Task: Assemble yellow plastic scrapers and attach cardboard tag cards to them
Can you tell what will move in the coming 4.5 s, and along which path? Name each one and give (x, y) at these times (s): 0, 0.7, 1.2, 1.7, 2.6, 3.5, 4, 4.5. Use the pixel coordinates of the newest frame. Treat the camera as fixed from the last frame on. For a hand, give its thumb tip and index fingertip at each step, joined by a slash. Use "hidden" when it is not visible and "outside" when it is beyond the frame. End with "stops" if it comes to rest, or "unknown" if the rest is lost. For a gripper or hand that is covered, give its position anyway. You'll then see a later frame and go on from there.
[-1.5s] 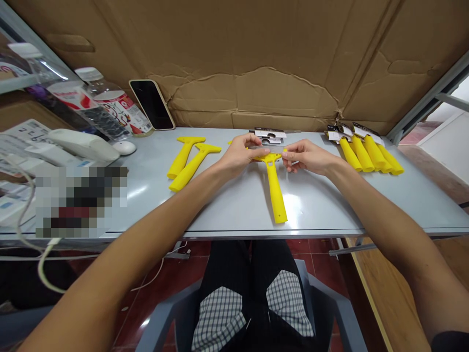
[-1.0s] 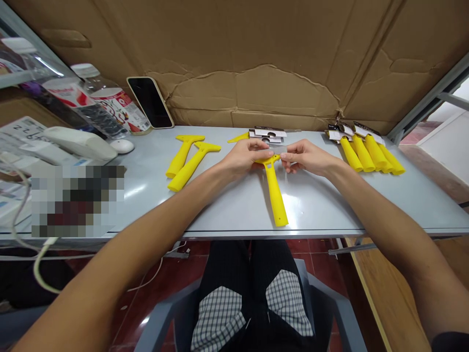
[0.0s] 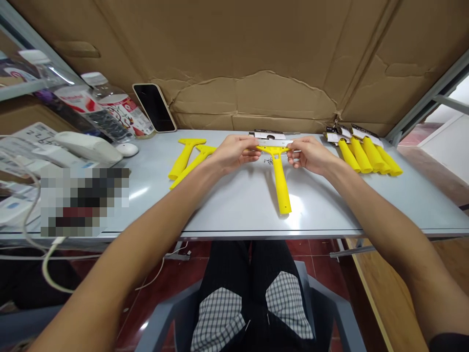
yellow plastic clamp plate: hidden hidden hidden hidden (237, 138) (236, 155) (248, 160) (247, 142)
left hand: (261, 142)/(262, 145) (261, 147)/(257, 139) (253, 141)/(252, 134) (239, 148)/(240, 144) (227, 143)/(232, 135) (246, 148)/(249, 130) (241, 162)/(243, 153) (235, 145)/(234, 143)

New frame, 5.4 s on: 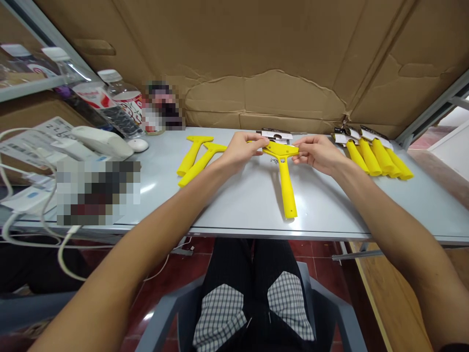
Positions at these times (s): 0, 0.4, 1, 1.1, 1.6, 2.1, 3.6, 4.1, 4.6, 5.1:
yellow plastic scraper handle: (287, 184) (288, 182) (287, 182) (287, 182) (285, 182) (283, 181) (280, 180) (273, 181) (272, 176) (278, 171)
metal scraper blade: hidden hidden hidden hidden hidden (281, 145) (280, 144) (279, 145) (281, 141) (285, 136)
left hand: (273, 141)/(269, 144) (274, 147)/(268, 142) (272, 149)/(266, 140) (272, 147)/(267, 141) (270, 146)/(272, 152) (269, 144)/(270, 152) (268, 144)/(270, 150) (269, 143)/(270, 148) (272, 146)/(265, 133) (271, 139)/(268, 138)
right hand: (289, 149)/(294, 146) (291, 148)/(294, 144) (289, 141)/(293, 143) (290, 147)/(293, 143) (293, 150)/(293, 142) (287, 153)/(288, 153) (287, 154)/(288, 154) (286, 157)/(289, 156) (289, 154)/(289, 152) (295, 149)/(292, 147)

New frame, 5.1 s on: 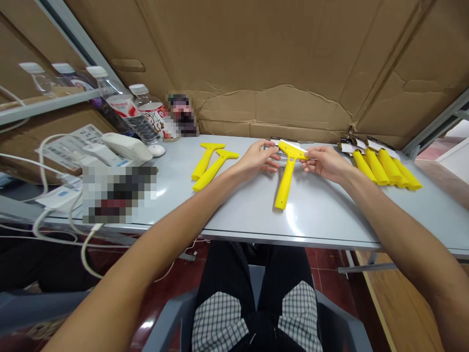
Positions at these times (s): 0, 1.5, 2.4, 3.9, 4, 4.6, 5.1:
yellow plastic scraper handle: (286, 178) (297, 183) (292, 191) (275, 173) (275, 170) (273, 169) (271, 171)
metal scraper blade: (293, 145) (298, 147) (288, 158) hidden hidden hidden (295, 139)
yellow plastic clamp plate: (292, 151) (296, 153) (289, 163) (290, 151) (290, 151) (289, 149) (292, 145)
left hand: (280, 148)/(277, 147) (281, 171)/(283, 174) (274, 150)/(274, 154) (284, 171)/(283, 144) (282, 169)/(284, 143) (281, 166)/(280, 147) (288, 165)/(289, 156)
right hand: (302, 157)/(300, 156) (308, 156)/(310, 154) (298, 164)/(300, 164) (297, 158)/(301, 156) (297, 158)/(302, 157) (297, 152)/(298, 155) (307, 146)/(306, 148)

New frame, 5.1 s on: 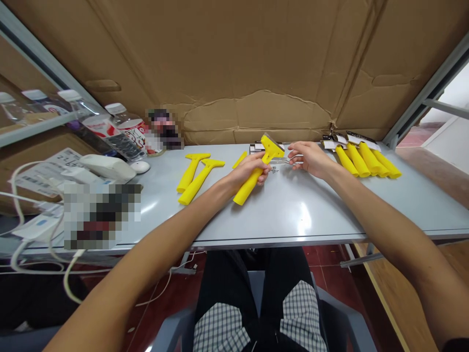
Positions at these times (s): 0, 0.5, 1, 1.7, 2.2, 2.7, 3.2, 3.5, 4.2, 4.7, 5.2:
metal scraper blade: (274, 142) (266, 139) (263, 138) (268, 141) (269, 142) (268, 142) stops
yellow plastic clamp plate: (273, 148) (265, 145) (262, 144) (268, 147) (267, 148) (267, 148) stops
left hand: (270, 168)/(271, 159) (266, 163)/(257, 159) (264, 165)/(259, 158) (271, 169)/(265, 162) (270, 169)/(264, 163) (270, 169)/(265, 162) (269, 169)/(264, 162) stops
right hand: (289, 147)/(289, 149) (283, 169)/(280, 168) (281, 171)/(275, 170) (278, 167)/(274, 168) (280, 168)/(275, 166) (282, 167)/(278, 169) (288, 152)/(284, 155) (285, 155)/(283, 158) (288, 153)/(285, 155) (286, 153)/(284, 155) (288, 148)/(286, 150)

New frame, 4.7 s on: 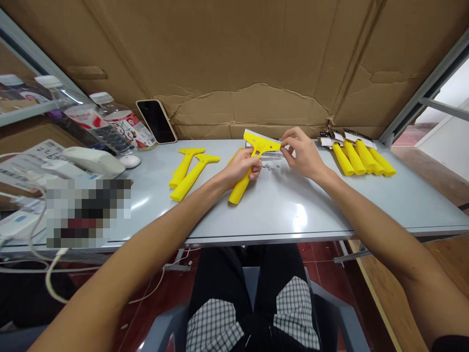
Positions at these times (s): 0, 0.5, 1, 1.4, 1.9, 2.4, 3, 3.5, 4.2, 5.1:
right hand: (283, 149)/(280, 151) (285, 144)/(282, 146) (277, 149)/(276, 151) (275, 150)/(276, 151) (275, 150)/(277, 153) (271, 150)/(279, 149) stops

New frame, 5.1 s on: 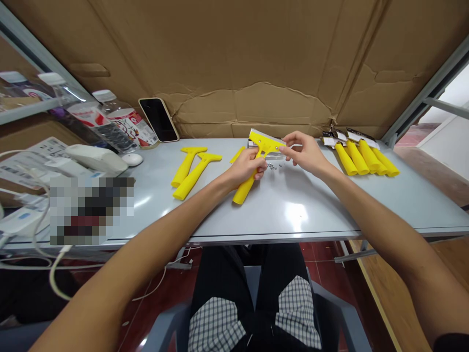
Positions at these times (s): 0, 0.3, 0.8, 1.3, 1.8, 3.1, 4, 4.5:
metal scraper blade: (268, 135) (271, 140) (258, 137) (263, 139) stops
small clear-handled screwdriver: hidden hidden (299, 158) (291, 153) (291, 151) (290, 145) stops
left hand: (269, 167)/(264, 159) (271, 169)/(267, 162) (264, 161)/(255, 155) (267, 165)/(260, 161) stops
right hand: (273, 150)/(283, 144) (271, 150)/(280, 149) (305, 161)/(302, 160) (294, 157)/(290, 155) (292, 155)/(289, 155) (288, 139)/(294, 143) (290, 133)/(294, 143) (289, 147)/(288, 143)

